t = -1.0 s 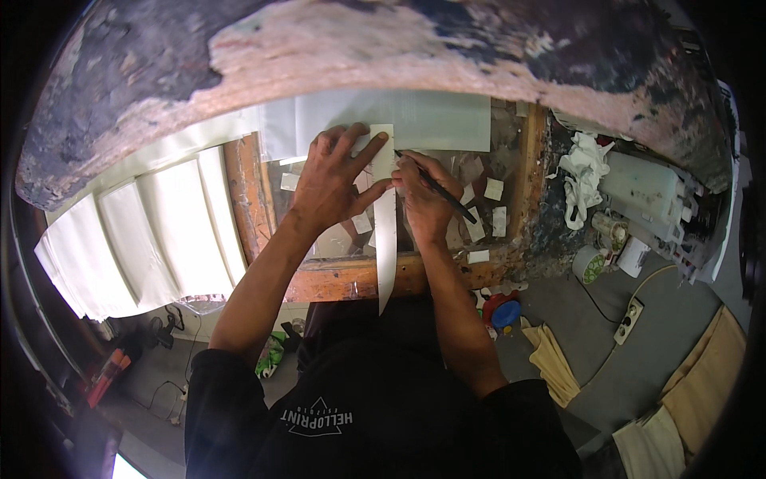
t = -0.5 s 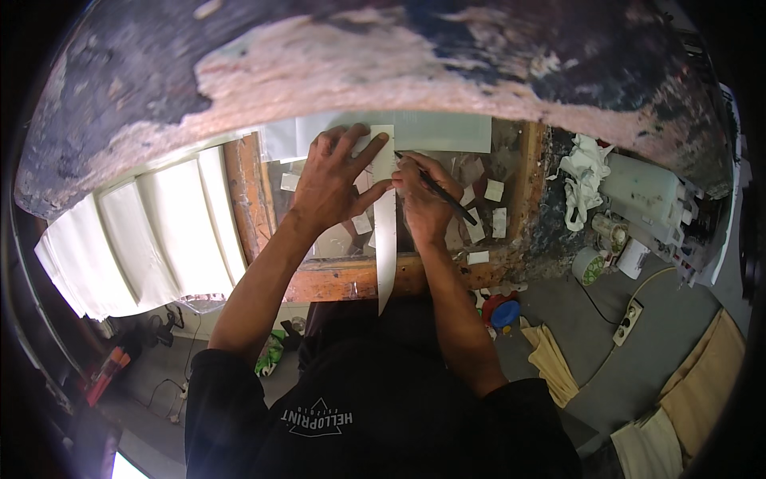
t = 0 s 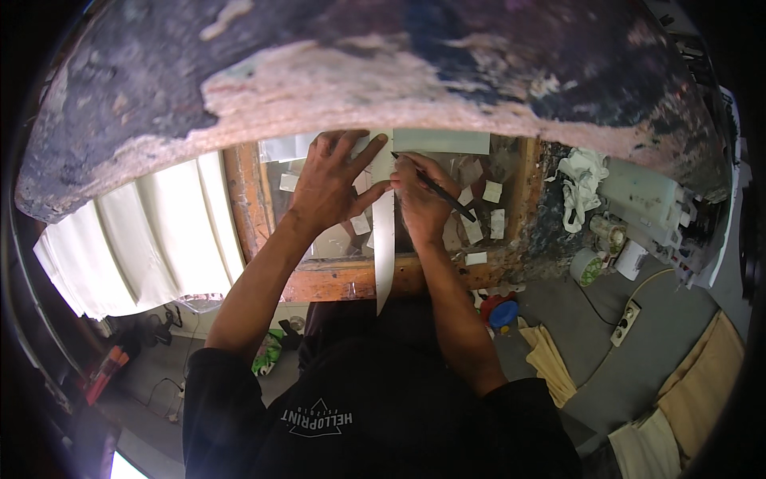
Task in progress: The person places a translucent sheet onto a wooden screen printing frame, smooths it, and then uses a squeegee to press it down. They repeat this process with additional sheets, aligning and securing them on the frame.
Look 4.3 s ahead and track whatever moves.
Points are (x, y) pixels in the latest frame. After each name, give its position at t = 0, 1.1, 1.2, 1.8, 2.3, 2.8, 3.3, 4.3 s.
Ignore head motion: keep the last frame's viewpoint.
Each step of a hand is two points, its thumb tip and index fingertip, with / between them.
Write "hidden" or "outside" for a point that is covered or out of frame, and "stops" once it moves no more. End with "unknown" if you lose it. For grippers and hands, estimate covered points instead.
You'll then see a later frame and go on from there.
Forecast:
black pen-style craft knife: (437, 188) (452, 187) (443, 177) (446, 173) (446, 173) (447, 174) (445, 174) (396, 207)
right hand: (402, 161)/(401, 155) (411, 160)/(412, 152) (407, 159)/(408, 151) (404, 157)/(403, 150) (402, 156)/(401, 149) (402, 157)/(402, 150) (402, 157)/(401, 150) (377, 221)/(401, 202)

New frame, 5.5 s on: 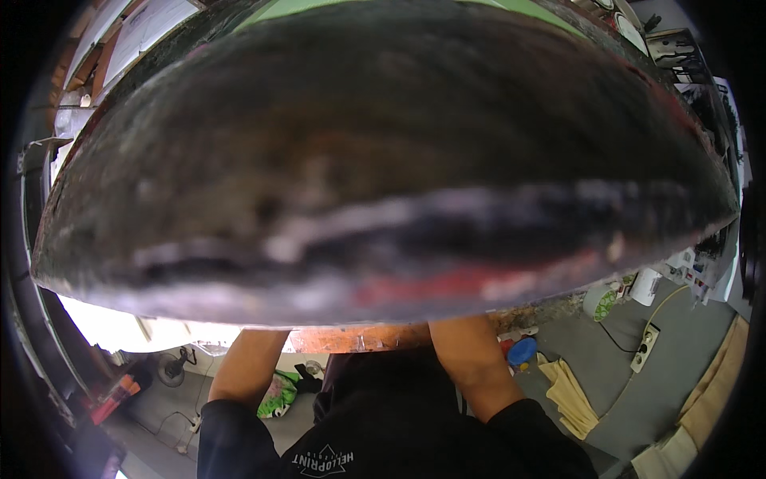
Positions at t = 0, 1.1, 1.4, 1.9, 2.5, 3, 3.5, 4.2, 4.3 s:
long white paper strip: hidden hidden (414, 338) (385, 271) (386, 273) (386, 274) (389, 254) hidden hidden
left hand: (348, 263)/(345, 228) (345, 260)/(345, 225) (343, 257)/(343, 222) (377, 236)/(378, 193) (379, 235)/(381, 191) (377, 235)/(380, 191) (369, 241)/(363, 186) (347, 256)/(352, 237) (345, 256)/(349, 238)
right hand: (401, 188)/(402, 175) (406, 193)/(407, 182) (406, 254)/(407, 244) (390, 274)/(391, 252) (393, 274)/(395, 254) (393, 275)/(396, 254) (384, 177)/(388, 162) (388, 183)/(396, 168) (388, 185)/(396, 168)

